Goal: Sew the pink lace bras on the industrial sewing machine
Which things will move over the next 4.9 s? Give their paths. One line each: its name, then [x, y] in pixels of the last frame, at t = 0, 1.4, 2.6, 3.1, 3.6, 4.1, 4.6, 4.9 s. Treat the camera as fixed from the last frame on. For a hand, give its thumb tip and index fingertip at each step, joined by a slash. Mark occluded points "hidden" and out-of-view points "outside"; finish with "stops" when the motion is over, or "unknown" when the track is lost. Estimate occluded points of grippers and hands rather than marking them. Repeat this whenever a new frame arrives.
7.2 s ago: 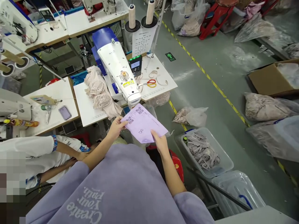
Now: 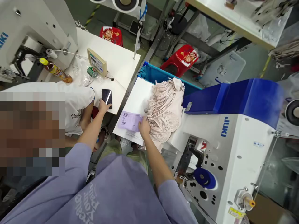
purple paper ticket with QR codes: [130, 121] [132, 120] [136, 126] [136, 128] [136, 128] [133, 123] stops
black smartphone: [107, 98] [142, 134] [150, 145] [148, 143] [147, 145] [133, 149] [129, 156] [130, 155]
left hand: [111, 103]/[103, 100] [130, 126]/[132, 121] [132, 130]/[135, 128] [140, 154]/[146, 145] [137, 156]/[145, 146] [125, 130]/[126, 121] unknown
right hand: [141, 122]/[143, 118] [146, 136]/[144, 130] [157, 152]/[154, 140] [160, 147]/[153, 139] [153, 138]/[149, 137] [143, 141]/[135, 139] [145, 148]/[133, 145] [145, 148]/[134, 145]

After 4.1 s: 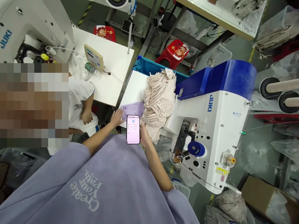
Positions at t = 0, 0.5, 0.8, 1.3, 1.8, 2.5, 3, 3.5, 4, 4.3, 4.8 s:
purple paper ticket with QR codes: [131, 110] [131, 110] [131, 109] [131, 109] [131, 109] [128, 108] [127, 108] [162, 126] [164, 124] [165, 125] [163, 128]
black smartphone: [133, 129] [131, 130] [131, 129] [136, 127] [138, 127] [140, 127] [143, 129] [145, 127] [147, 127] [147, 127] [143, 126]
right hand: [142, 121]/[134, 122] [144, 121]/[133, 123] [144, 121]/[134, 123] [139, 122]/[138, 120] [144, 124]/[142, 121] [147, 123]/[145, 123] [149, 130]/[148, 124] [158, 126]/[151, 124] [158, 126]/[151, 124] [155, 125]/[151, 125] [140, 139]/[149, 121]

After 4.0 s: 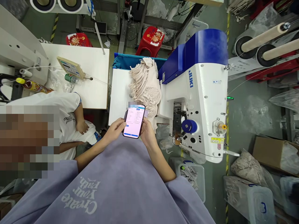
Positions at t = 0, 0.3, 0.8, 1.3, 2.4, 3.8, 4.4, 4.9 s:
purple paper ticket with QR codes: [145, 113] [147, 114] [145, 117] [147, 116] [147, 124] [143, 124] [143, 124] [144, 134]
right hand: [143, 117]/[138, 117] [141, 117]/[139, 118] [130, 134]/[135, 115] [136, 125]/[138, 113] [139, 121]/[140, 111] [131, 141]/[135, 121] [131, 141]/[135, 120] [138, 123]/[140, 113]

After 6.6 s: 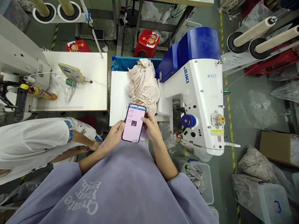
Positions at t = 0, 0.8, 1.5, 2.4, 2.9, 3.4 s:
purple paper ticket with QR codes: [144, 132] [143, 135] [148, 130] [126, 138] [128, 138] [121, 121]
black smartphone: [134, 123] [133, 123] [135, 126] [132, 119] [131, 118] [135, 129]
left hand: [125, 123]/[127, 129] [124, 122]/[126, 130] [126, 123]/[129, 131] [124, 120]/[129, 123] [123, 119]/[127, 123] [128, 125]/[127, 132]
right hand: [141, 118]/[140, 111] [137, 119]/[138, 113] [149, 120]/[149, 121] [131, 132]/[134, 124] [135, 129]/[134, 125] [144, 129]/[133, 121]

